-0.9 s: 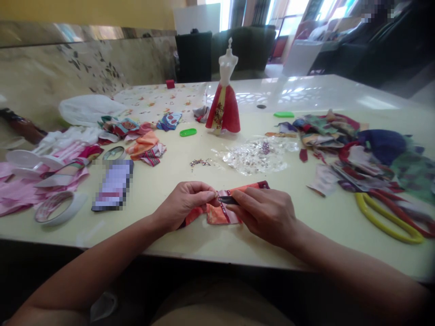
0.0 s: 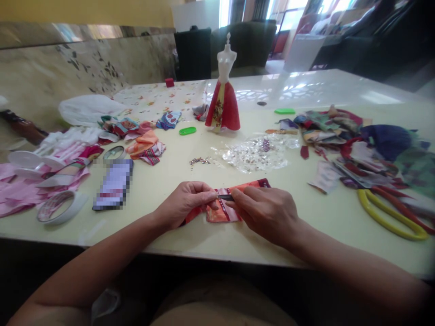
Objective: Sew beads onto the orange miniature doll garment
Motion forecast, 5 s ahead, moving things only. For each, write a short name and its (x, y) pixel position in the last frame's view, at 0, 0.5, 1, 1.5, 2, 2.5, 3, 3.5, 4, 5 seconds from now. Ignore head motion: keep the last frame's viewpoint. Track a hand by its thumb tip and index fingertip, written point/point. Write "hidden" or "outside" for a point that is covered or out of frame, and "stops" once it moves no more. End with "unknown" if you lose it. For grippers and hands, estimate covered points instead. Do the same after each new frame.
small black thread snips: (230, 197) (231, 198) (230, 197) (231, 198) (233, 198) (231, 198) (229, 200) (229, 199) (227, 207) (231, 199)

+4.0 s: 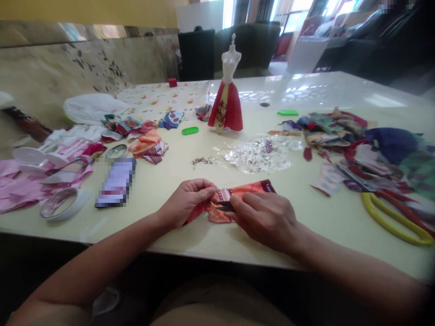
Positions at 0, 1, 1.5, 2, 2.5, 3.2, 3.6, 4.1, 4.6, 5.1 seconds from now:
small black thread snips: (229, 207) (233, 199) (232, 200) (232, 200) (233, 200) (234, 200) (234, 199) (237, 200) (241, 199) (237, 206)
left hand: (217, 190)/(216, 194) (220, 194)/(217, 199) (221, 195)/(214, 201) (221, 195)/(214, 202) (220, 195)/(215, 203) (219, 196)/(216, 202) (220, 195)/(215, 202) (220, 195)/(216, 202) (224, 203)/(217, 207) (210, 207)/(215, 211)
right hand: (232, 208)/(233, 200) (232, 203)/(237, 200) (231, 205)/(240, 205) (231, 205)/(236, 200) (232, 205)/(235, 199) (233, 205)/(239, 207) (233, 204)/(238, 205) (232, 204)/(232, 202) (234, 199)/(233, 200) (243, 207)/(250, 209)

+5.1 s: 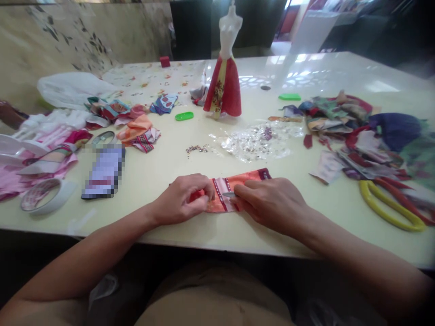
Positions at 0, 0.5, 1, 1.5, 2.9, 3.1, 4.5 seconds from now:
small black thread snips: (232, 196) (230, 200) (229, 200) (238, 191) (243, 221) (245, 215) (272, 150)
left hand: (204, 198)/(209, 202) (206, 204)/(212, 210) (207, 206)/(216, 209) (211, 215)/(220, 216) (206, 197)/(210, 200) (203, 187)/(206, 191) (183, 154)/(177, 174)
right hand: (238, 196)/(246, 199) (246, 198)/(247, 204) (247, 198)/(245, 204) (251, 189)/(253, 194) (235, 240)/(232, 217) unknown

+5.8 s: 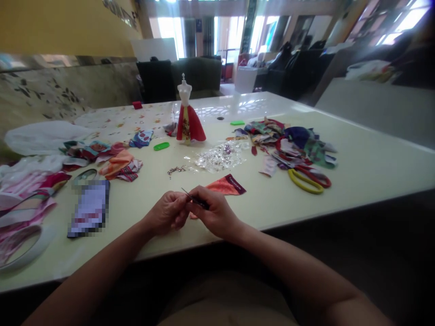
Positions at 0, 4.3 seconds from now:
small black thread snips: (197, 200) (373, 317)
right hand: (186, 206)/(189, 206) (361, 319)/(363, 310)

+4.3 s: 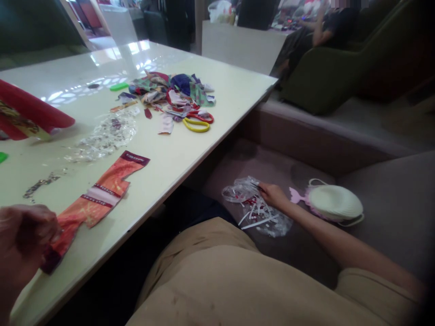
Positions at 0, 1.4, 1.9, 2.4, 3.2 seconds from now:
orange miniature doll garment: (101, 197) (101, 197) (101, 197) (101, 197) (108, 167)
small black thread snips: (259, 187) (268, 181) (239, 174) (182, 161) (144, 127)
right hand: (256, 193)/(256, 187) (261, 186)/(260, 183) (260, 174)/(262, 177) (182, 159)/(171, 159) (140, 135)/(140, 138)

